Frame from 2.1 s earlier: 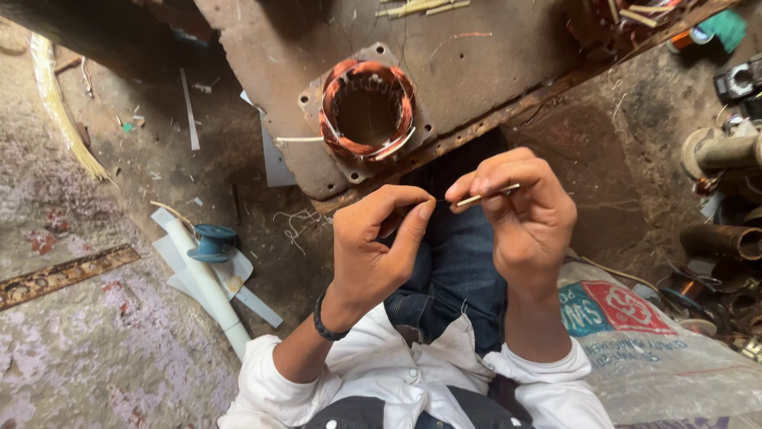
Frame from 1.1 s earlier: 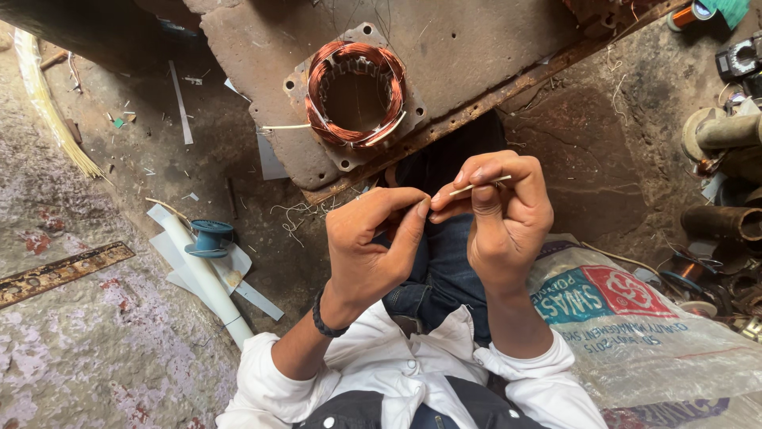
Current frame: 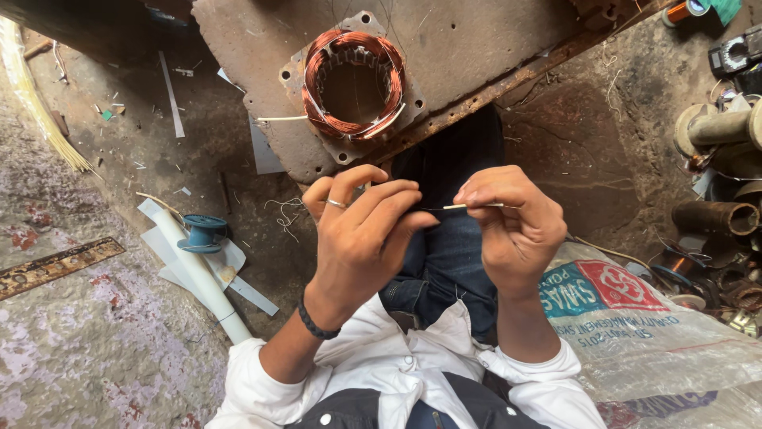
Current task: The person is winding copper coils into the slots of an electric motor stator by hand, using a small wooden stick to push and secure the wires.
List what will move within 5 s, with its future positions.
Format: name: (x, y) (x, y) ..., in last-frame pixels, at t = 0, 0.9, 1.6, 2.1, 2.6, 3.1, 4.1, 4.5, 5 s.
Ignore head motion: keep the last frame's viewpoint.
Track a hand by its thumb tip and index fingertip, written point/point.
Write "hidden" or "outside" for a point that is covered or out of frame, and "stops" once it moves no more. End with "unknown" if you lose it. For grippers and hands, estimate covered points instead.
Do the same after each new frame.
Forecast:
short cream insulation sleeve: (473, 206) (385, 169) (370, 172) (370, 172) (370, 172) hidden hidden hidden hidden
left hand: (432, 217)/(414, 196) (502, 341)/(495, 323) (324, 186)/(315, 162) (313, 177)/(303, 161) (337, 145)/(336, 134) (433, 168)/(465, 106) (422, 145)/(430, 145) (416, 147)/(421, 138) (417, 147)/(421, 135)
right hand: (469, 197)/(474, 197) (385, 181)/(389, 171) (428, 105)/(431, 77) (615, 130)/(633, 132) (380, 212)/(361, 208) (499, 137)/(476, 147) (439, 139)/(446, 131) (436, 147)/(438, 144) (441, 141)/(444, 138)

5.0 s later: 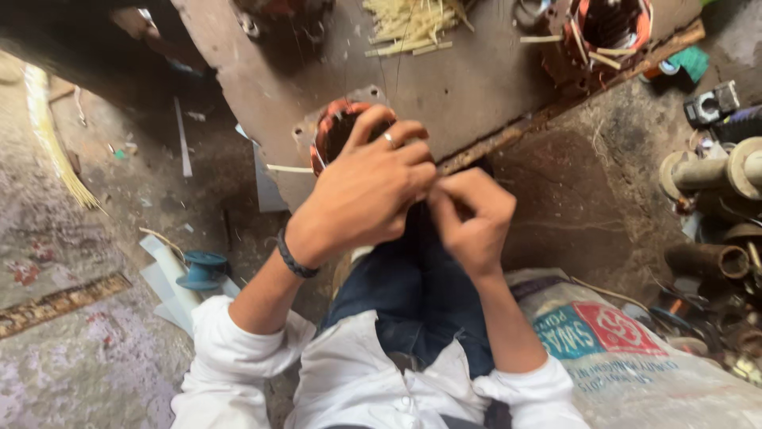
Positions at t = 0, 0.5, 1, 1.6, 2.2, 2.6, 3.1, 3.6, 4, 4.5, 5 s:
left hand: (412, 198)/(415, 188) (412, 199)/(417, 195) (417, 198)/(419, 192) (419, 208)/(417, 202) (413, 204)/(418, 196) (411, 216)/(417, 204) (414, 202)/(413, 198) (410, 208)/(411, 204) (411, 203)/(409, 201) (406, 213)/(419, 195) (357, 251)/(316, 208)
right hand: (434, 192)/(436, 190) (435, 196)/(438, 195) (439, 195)/(443, 194) (431, 210)/(437, 210) (433, 201)/(435, 203) (455, 207)/(454, 204) (436, 205)/(437, 201) (429, 207)/(431, 203) (431, 196)/(435, 196) (407, 224)/(404, 214) (438, 175)/(422, 136)

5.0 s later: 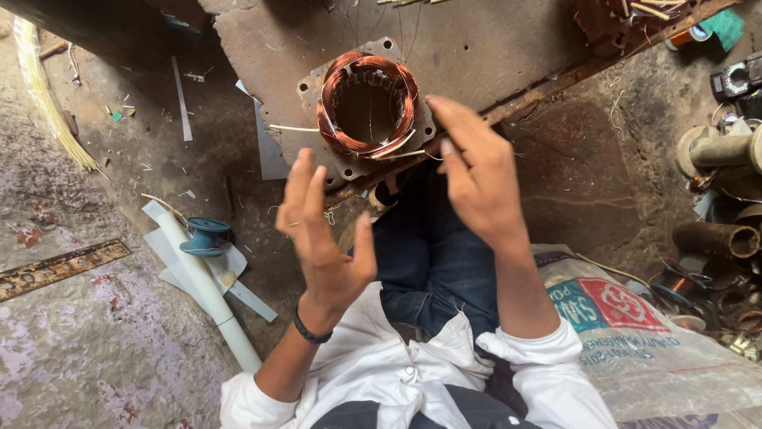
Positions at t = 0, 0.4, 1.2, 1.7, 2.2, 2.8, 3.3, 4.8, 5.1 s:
short cream insulation sleeve: (402, 155) (402, 155) (388, 179) (409, 173) (379, 170) (398, 164) hidden (332, 148) (332, 148)
left hand: (364, 218)/(323, 169) (327, 175)/(318, 142) (361, 180)/(361, 171) (396, 175)/(399, 161) (369, 178)/(358, 166) (370, 168)/(376, 170) (374, 174)/(382, 171) (319, 41)/(318, 46) (290, 128)/(255, 95)
right hand: (453, 139)/(438, 95) (402, 210)/(405, 190) (409, 183)/(434, 169) (410, 181)/(428, 157) (403, 166)/(400, 160) (419, 175)/(446, 138) (401, 162)/(445, 65) (442, 77)/(419, 82) (507, 56)/(504, 25)

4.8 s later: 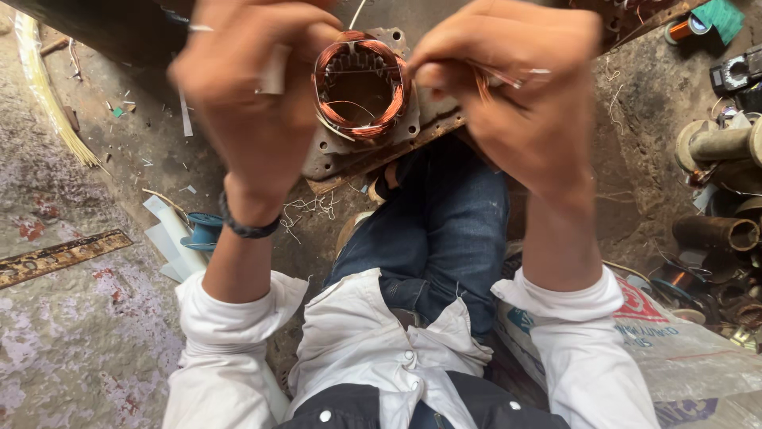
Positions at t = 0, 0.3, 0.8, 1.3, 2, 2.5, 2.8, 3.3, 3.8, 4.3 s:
left hand: (321, 23)/(321, 29) (293, 113)/(259, 79) (397, 159)/(309, 123) (431, 133)/(320, 102) (416, 159)/(312, 48) outside/(440, 25) outside/(357, 8) (280, 135)/(273, 135) (360, 141)/(351, 133) (415, 196)/(406, 184)
right hand: (443, 59)/(420, 64) (507, 40)/(504, 8) (384, 89)/(385, 5) (382, 76)/outside (416, 80)/(414, 21) (406, 137)/(484, 15) (376, 152)/(442, 46) unknown

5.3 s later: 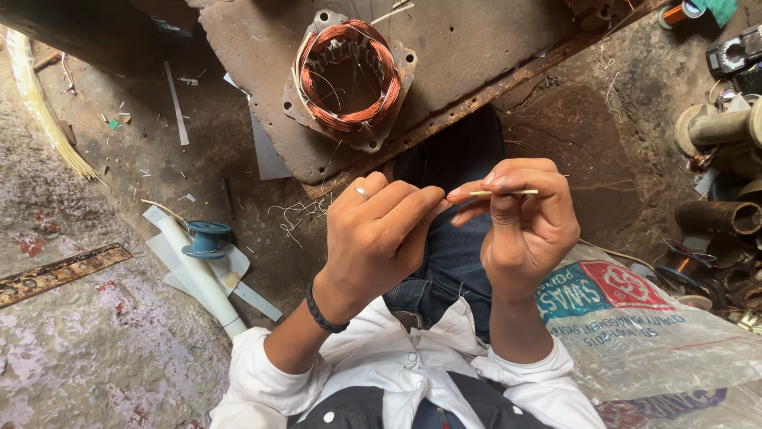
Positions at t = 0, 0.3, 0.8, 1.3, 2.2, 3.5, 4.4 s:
short cream insulation sleeve: (504, 193) (490, 193) (506, 193) (504, 193) (487, 204) (359, 156) (359, 156)
left hand: (436, 205)/(439, 193) (436, 201)/(439, 192) (440, 201)/(441, 195) (443, 200)/(442, 194) (427, 208)/(411, 189) (361, 370)/(348, 360) (425, 175)/(408, 125)
right hand: (502, 186)/(501, 181) (487, 186)/(486, 183) (503, 189)/(504, 183) (502, 189)/(504, 184) (477, 200)/(485, 194) (372, 142)/(383, 124) (474, 137)/(484, 139)

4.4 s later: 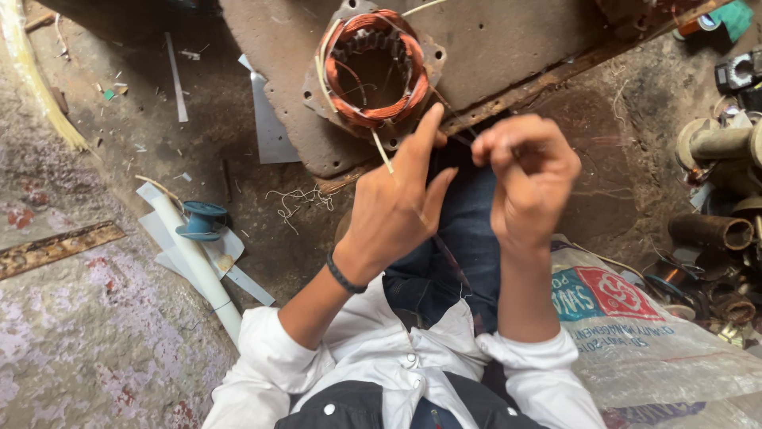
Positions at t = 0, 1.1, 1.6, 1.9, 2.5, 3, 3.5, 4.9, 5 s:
left hand: (447, 175)/(435, 122) (437, 157)/(475, 116) (422, 136)/(434, 126) (423, 136)/(439, 131) (419, 145)/(431, 130) (420, 144)/(435, 122) (417, 153)/(439, 127) (419, 148)/(435, 132) (419, 149)/(437, 133)
right hand: (501, 140)/(511, 142) (492, 129)/(481, 128) (493, 120)/(475, 131) (457, 145)/(469, 120) (450, 134)/(456, 133) (458, 135)/(460, 129) (459, 140)/(461, 140) (449, 150)/(451, 146) (452, 146)/(455, 143)

